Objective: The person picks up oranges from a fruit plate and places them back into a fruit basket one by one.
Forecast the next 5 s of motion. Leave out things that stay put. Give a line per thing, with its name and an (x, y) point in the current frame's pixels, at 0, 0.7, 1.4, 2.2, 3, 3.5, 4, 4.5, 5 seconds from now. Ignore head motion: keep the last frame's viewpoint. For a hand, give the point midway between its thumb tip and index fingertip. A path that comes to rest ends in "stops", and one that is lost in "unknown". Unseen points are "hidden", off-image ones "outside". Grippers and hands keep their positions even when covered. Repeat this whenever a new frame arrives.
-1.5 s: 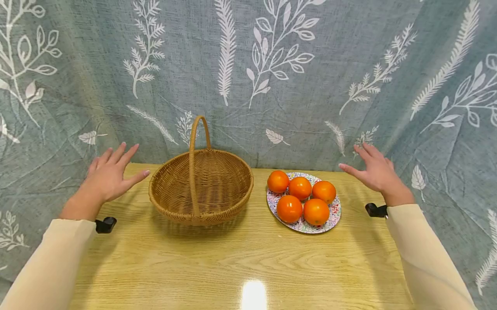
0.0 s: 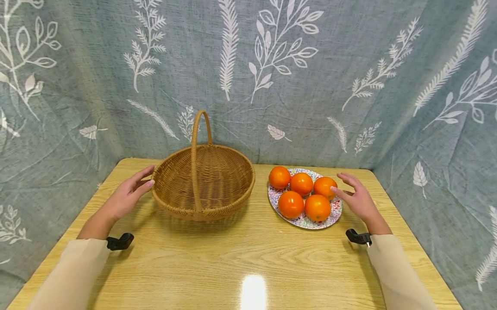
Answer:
orange: (325, 188) (325, 188) (325, 189) (330, 184) (319, 167) (301, 162) (275, 164) (253, 162) (236, 159)
right hand: (322, 181) (316, 179) (313, 183) (318, 178) (309, 161) (291, 157) (265, 159) (245, 155) (228, 152)

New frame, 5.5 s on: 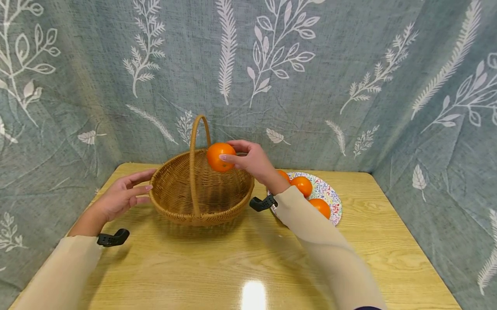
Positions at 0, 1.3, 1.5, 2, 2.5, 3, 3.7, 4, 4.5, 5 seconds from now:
orange: (221, 158) (188, 161) (187, 162) (186, 175) (182, 184) (205, 190) stops
right hand: (214, 151) (185, 155) (183, 156) (178, 172) (180, 178) (185, 178) (211, 161) (236, 164) (274, 173) (297, 184)

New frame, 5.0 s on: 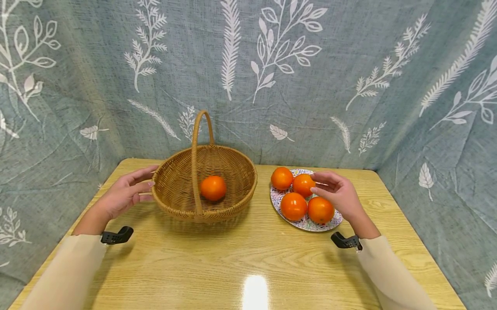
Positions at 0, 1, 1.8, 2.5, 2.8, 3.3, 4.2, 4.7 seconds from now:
orange: (321, 210) (321, 210) (321, 210) (322, 207) (323, 200) (312, 189) (281, 173) (263, 171)
right hand: (301, 181) (312, 201) (309, 204) (310, 202) (311, 196) (301, 185) (271, 169) (253, 167)

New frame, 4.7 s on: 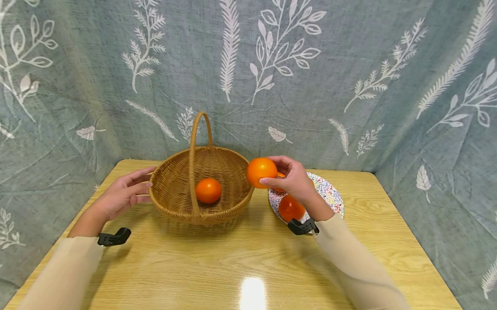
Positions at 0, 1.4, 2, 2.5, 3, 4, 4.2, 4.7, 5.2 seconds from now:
orange: (262, 173) (213, 160) (197, 156) (187, 158) (184, 165) (187, 175) (189, 178) (195, 196) (195, 196)
right hand: (252, 170) (205, 157) (190, 152) (181, 155) (178, 165) (181, 176) (186, 173) (194, 167) (241, 168)

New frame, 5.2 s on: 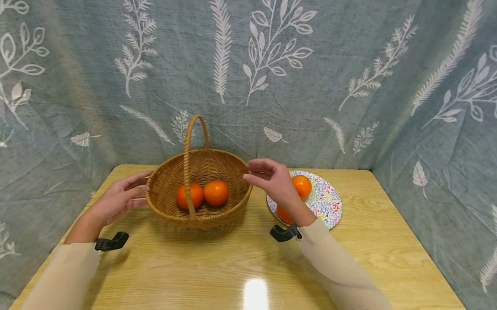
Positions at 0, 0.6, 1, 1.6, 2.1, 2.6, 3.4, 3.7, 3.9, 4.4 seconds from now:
orange: (286, 212) (286, 212) (286, 212) (289, 208) (289, 208) (290, 209) (286, 208) (284, 205) (282, 203) (276, 194)
right hand: (237, 170) (278, 187) (283, 196) (282, 203) (280, 204) (279, 204) (276, 204) (274, 201) (273, 198) (269, 190)

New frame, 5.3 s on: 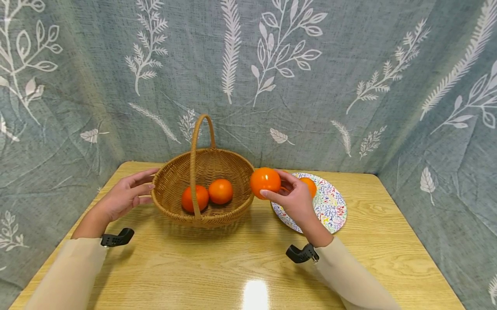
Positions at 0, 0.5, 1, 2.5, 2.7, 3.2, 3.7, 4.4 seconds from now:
orange: (265, 183) (256, 175) (246, 168) (212, 150) (207, 151) (200, 153) (198, 161) (198, 169)
right hand: (257, 180) (248, 172) (238, 165) (204, 147) (198, 148) (192, 150) (193, 157) (193, 164)

